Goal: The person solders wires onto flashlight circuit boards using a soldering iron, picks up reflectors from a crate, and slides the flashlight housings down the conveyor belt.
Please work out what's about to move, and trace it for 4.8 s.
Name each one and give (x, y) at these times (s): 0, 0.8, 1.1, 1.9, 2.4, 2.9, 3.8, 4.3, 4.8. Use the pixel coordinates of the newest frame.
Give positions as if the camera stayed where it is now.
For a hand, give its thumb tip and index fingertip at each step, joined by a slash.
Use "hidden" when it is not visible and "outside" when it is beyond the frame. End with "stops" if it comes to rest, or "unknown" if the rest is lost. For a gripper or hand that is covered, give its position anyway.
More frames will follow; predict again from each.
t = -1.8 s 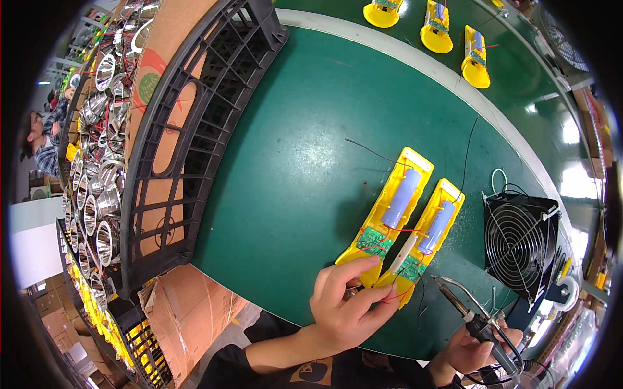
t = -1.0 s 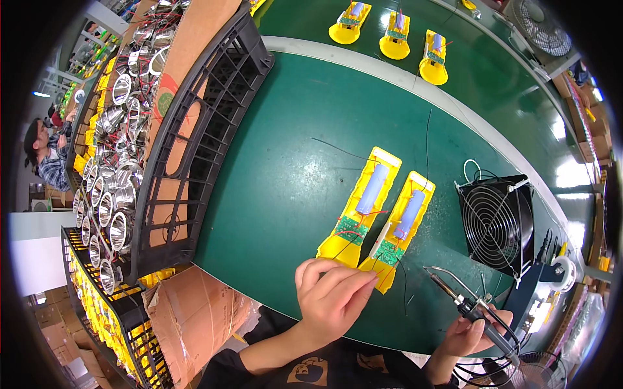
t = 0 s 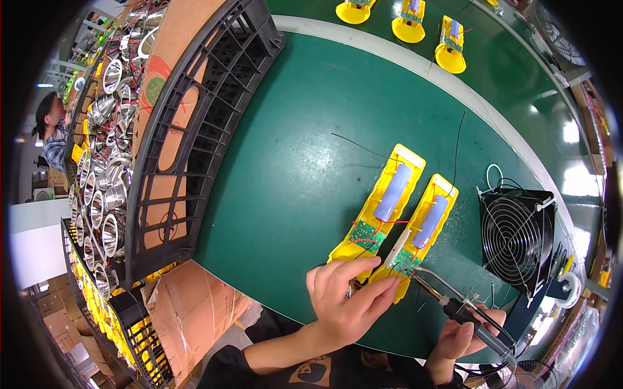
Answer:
soldering iron: (462, 314) (479, 322) (483, 325) (459, 312) (460, 313) (481, 322) (484, 331) (476, 334) (479, 328)
yellow flashlight housing: (420, 236) (418, 236) (419, 234) (417, 235) (418, 235) (417, 235) (428, 202) (454, 40) (433, 18)
yellow flashlight housing: (357, 6) (357, 6) (357, 6) (357, 6) (357, 6) (357, 6) (357, 6) (357, 6) outside
yellow flashlight housing: (410, 18) (410, 18) (410, 18) (410, 18) (410, 18) (410, 18) (410, 18) (410, 18) outside
silver reflector with wires: (351, 289) (351, 288) (351, 287) (352, 288) (353, 289) (351, 288) hidden hidden (417, 39)
left hand: (387, 283)/(389, 280) (386, 281)/(389, 278) (383, 277)/(386, 276) (384, 276)/(386, 275) (386, 278)/(388, 275) (386, 274)/(387, 274) (403, 258)/(386, 236) (455, 67)/(437, 46) outside
right hand: (471, 323)/(476, 313) (486, 335)/(487, 327) (491, 339)/(492, 331) (463, 319)/(472, 311) (464, 325)/(474, 313) (488, 334)/(492, 325) (491, 342)/(492, 329) (483, 352)/(485, 339) (496, 322)/(496, 312)

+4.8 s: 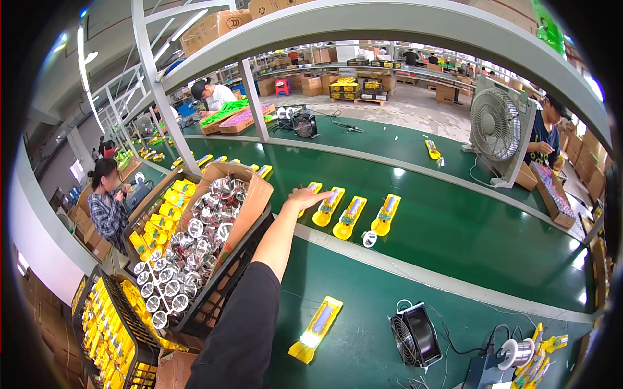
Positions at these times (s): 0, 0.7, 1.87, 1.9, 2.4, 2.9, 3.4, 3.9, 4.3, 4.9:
yellow flashlight housing: (310, 193) (304, 217) (269, 301) stops
yellow flashlight housing: (328, 206) (319, 235) (289, 314) stops
yellow flashlight housing: (349, 217) (349, 217) (352, 335) (352, 340) (349, 351) stops
left hand: (331, 195)/(314, 189) (322, 244)/(308, 233) (348, 350)/(338, 322) (349, 362)/(337, 335) (372, 247)/(373, 245) (368, 252)/(368, 250) (264, 322)/(265, 314) (167, 286)/(159, 273) (237, 233)/(237, 201) (221, 238)/(235, 216)

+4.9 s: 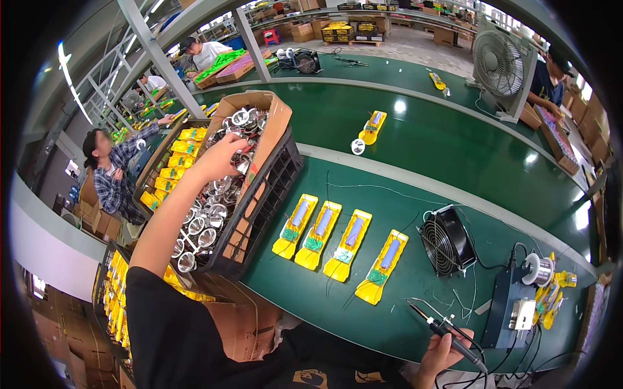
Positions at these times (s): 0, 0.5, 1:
bunch of silver reflectors: (239, 156) (205, 136) (279, 284)
left hand: (236, 172)/(249, 147) (212, 137)/(212, 127) (282, 273)/(280, 265)

